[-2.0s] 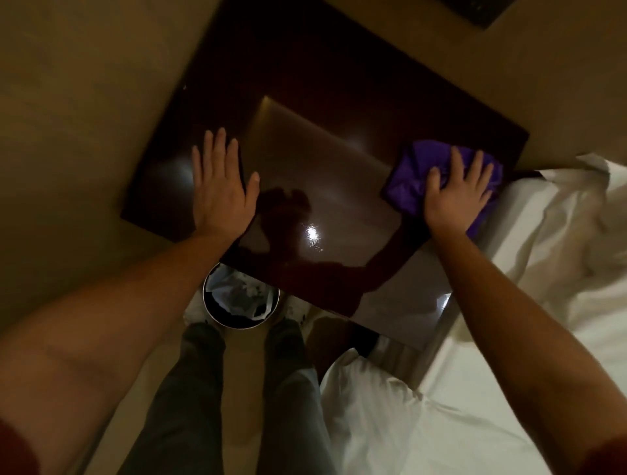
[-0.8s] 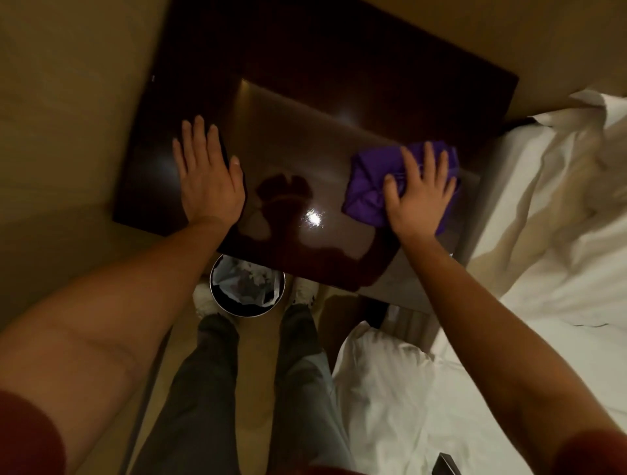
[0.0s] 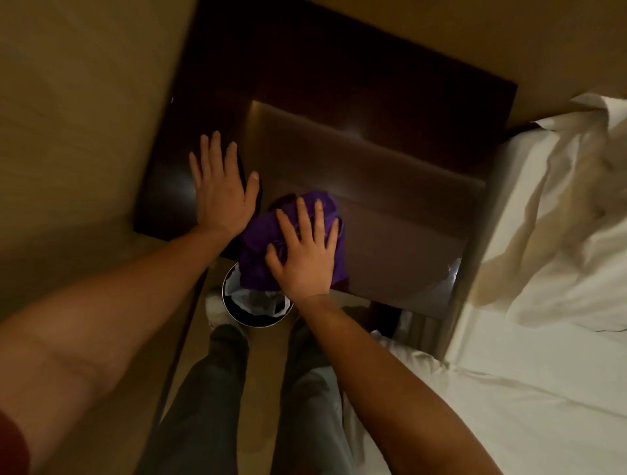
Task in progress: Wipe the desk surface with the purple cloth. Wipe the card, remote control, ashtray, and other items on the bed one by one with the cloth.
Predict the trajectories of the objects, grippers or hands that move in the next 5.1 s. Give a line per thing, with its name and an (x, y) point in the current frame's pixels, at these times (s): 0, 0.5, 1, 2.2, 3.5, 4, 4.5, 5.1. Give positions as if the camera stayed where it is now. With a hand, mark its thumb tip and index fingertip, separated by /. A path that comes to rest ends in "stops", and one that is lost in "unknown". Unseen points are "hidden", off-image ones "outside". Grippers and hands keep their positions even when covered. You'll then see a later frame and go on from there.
purple cloth: (292, 240) (413, 266) (438, 118) (213, 213) (333, 282) (358, 268) (387, 260) (360, 284)
left hand: (252, 170)/(228, 141) (299, 178)/(284, 144) (299, 175)/(288, 144) (158, 218)/(143, 204) (344, 251)/(349, 210) (364, 203)/(354, 208) (392, 218)/(393, 233) (388, 246)/(378, 247)
right hand: (272, 245)/(283, 213) (404, 264)/(425, 240) (425, 112)/(453, 91) (186, 231)/(190, 196) (344, 235)/(312, 246) (402, 245)/(355, 245) (420, 256)/(373, 236) (386, 304)/(354, 283)

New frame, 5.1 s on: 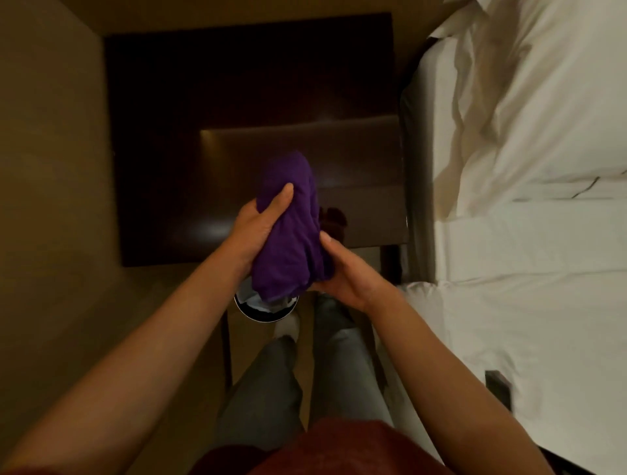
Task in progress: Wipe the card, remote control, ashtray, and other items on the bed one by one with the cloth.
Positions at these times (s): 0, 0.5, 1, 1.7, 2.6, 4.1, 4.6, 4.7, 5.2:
purple cloth: (291, 230) (330, 346) outside outside outside outside outside outside outside
small black card in clear acrylic block: (499, 389) (499, 389) (499, 389) (499, 389) (494, 403) (534, 469) outside outside outside
left hand: (294, 188)/(296, 194) (360, 319)/(356, 320) (445, 471)/(428, 441) outside (501, 422)/(518, 413) outside outside outside outside
right hand: (311, 235)/(298, 234) (337, 337)/(343, 311) outside/(433, 448) outside outside outside outside outside outside

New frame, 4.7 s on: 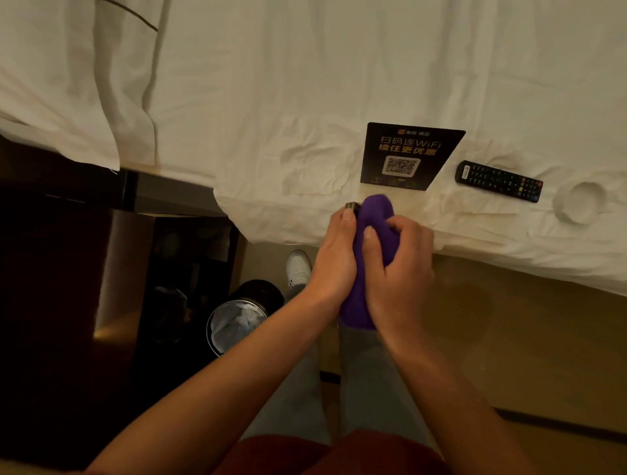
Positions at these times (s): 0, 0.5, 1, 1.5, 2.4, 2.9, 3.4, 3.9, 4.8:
purple cloth: (370, 261) (394, 258) (431, 277) (445, 262) (445, 222) (389, 286) (413, 246) (419, 298) (394, 305)
small black card in clear acrylic block: (353, 212) (361, 239) (369, 267) (383, 251) (383, 238) (361, 216) (370, 249) (356, 240) (349, 213)
left hand: (351, 209)/(369, 215) (376, 235)/(390, 242) (359, 234)/(383, 232) (385, 204)/(391, 227) (366, 186)/(396, 195) (340, 179)/(369, 183) (373, 204)/(389, 217) (346, 192)/(367, 215) (323, 181)/(356, 190)
right hand: (373, 231)/(390, 221) (399, 217)/(414, 210) (450, 235)/(455, 231) (467, 218)/(473, 206) (459, 183)/(474, 158) (389, 254)/(389, 239) (412, 203)/(410, 190) (412, 258)/(408, 242) (388, 275)/(397, 265)

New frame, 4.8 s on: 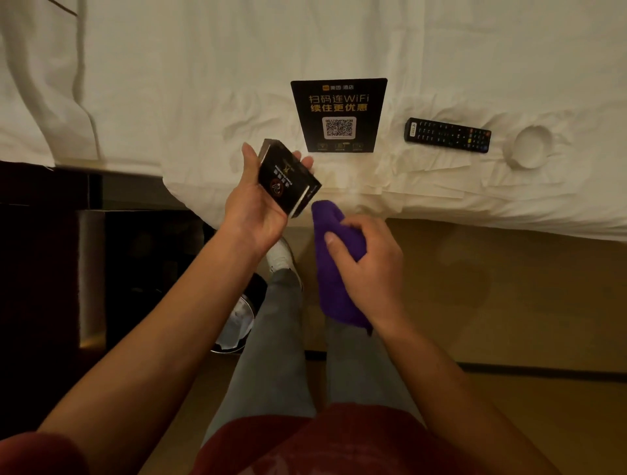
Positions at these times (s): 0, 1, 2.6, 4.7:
purple cloth: (340, 264) (364, 237) (349, 172) (335, 208)
small black card in clear acrylic block: (288, 178) (274, 137) (290, 143) (290, 143)
black WiFi QR code sign: (339, 116) (339, 116) (365, 122) (355, 142)
left hand: (254, 147)/(293, 155) (271, 143)/(281, 132) (316, 73)/(390, 114) (367, 103)/(396, 131)
right hand: (331, 235)/(341, 225) (355, 205)/(365, 196) (340, 153)/(359, 119) (341, 234)/(325, 202)

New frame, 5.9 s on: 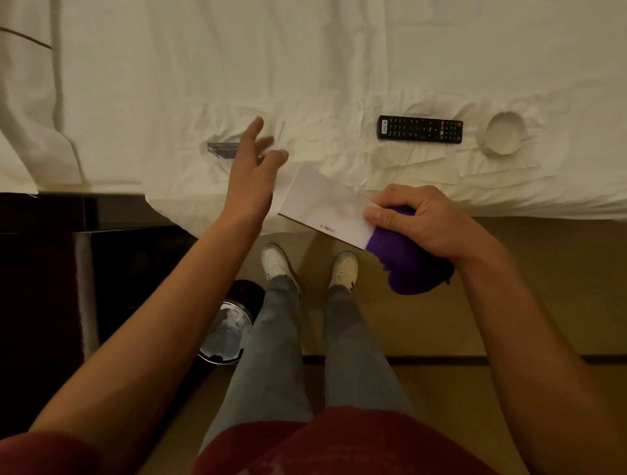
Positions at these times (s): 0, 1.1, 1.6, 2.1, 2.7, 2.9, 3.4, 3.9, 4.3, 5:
purple cloth: (409, 257) (362, 193) (345, 192) (321, 266) (371, 248) (378, 253) (410, 235) (384, 211) (369, 177) (369, 178)
black WiFi QR code sign: (328, 208) (302, 224) (302, 226) (281, 190) (271, 187) (283, 196) (325, 149) (325, 111) (326, 117) (315, 134)
left hand: (280, 153)/(271, 125) (291, 114)/(306, 183) (290, 102)/(303, 168) (244, 90)/(277, 139) (347, 129)/(343, 124) (351, 129)/(340, 139) (229, 102)/(243, 140) (282, 145)/(288, 150) (291, 147)/(294, 147) (288, 158)/(287, 131)
right hand: (368, 207)/(361, 209) (349, 135)/(350, 109) (325, 163)/(341, 127) (297, 245)/(291, 215) (309, 197)/(323, 177) (320, 205)/(321, 197) (389, 180)/(378, 173) (350, 161)/(343, 155) (347, 119)/(345, 111) (347, 122)/(347, 115)

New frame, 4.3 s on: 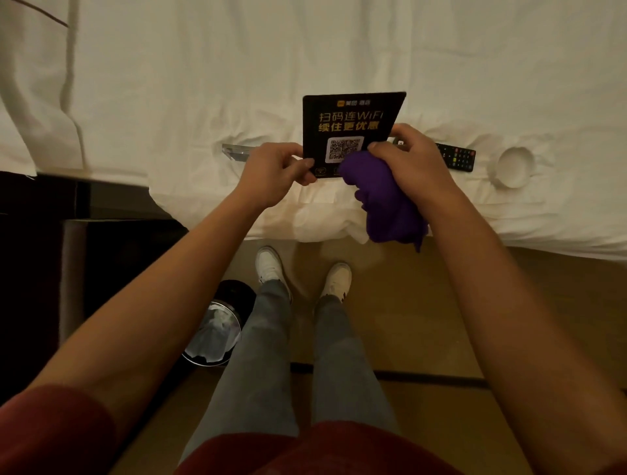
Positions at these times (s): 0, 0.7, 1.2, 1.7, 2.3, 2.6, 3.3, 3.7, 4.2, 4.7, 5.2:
purple cloth: (386, 199) (385, 200) (428, 211) (481, 221) (505, 175) (512, 175) (539, 126) (498, 191) (508, 179) (545, 124) (487, 212)
black WiFi QR code sign: (350, 134) (335, 150) (333, 155) stops
black remote control: (451, 157) (451, 157) (451, 157) (451, 157) (453, 151) (456, 151) (508, 130) (483, 104) (500, 92) (488, 158) (462, 148)
left hand: (309, 159)/(312, 159) (305, 170)/(307, 143) (298, 184)/(286, 156) (433, 205)/(427, 168) (440, 159)/(438, 135) (440, 156)/(436, 136) (503, 136)/(501, 139) (465, 115)/(483, 126) (485, 100)/(504, 107) (486, 123)/(494, 162) (444, 131)/(468, 147)
right hand: (371, 140)/(369, 132) (370, 143)/(369, 135) (428, 149)/(420, 155) (480, 179)/(491, 166) (515, 136)/(523, 127) (514, 137)/(521, 126) (555, 83)/(555, 56) (486, 172)/(483, 142) (505, 145)/(512, 127) (559, 82)/(562, 55) (481, 179)/(472, 162)

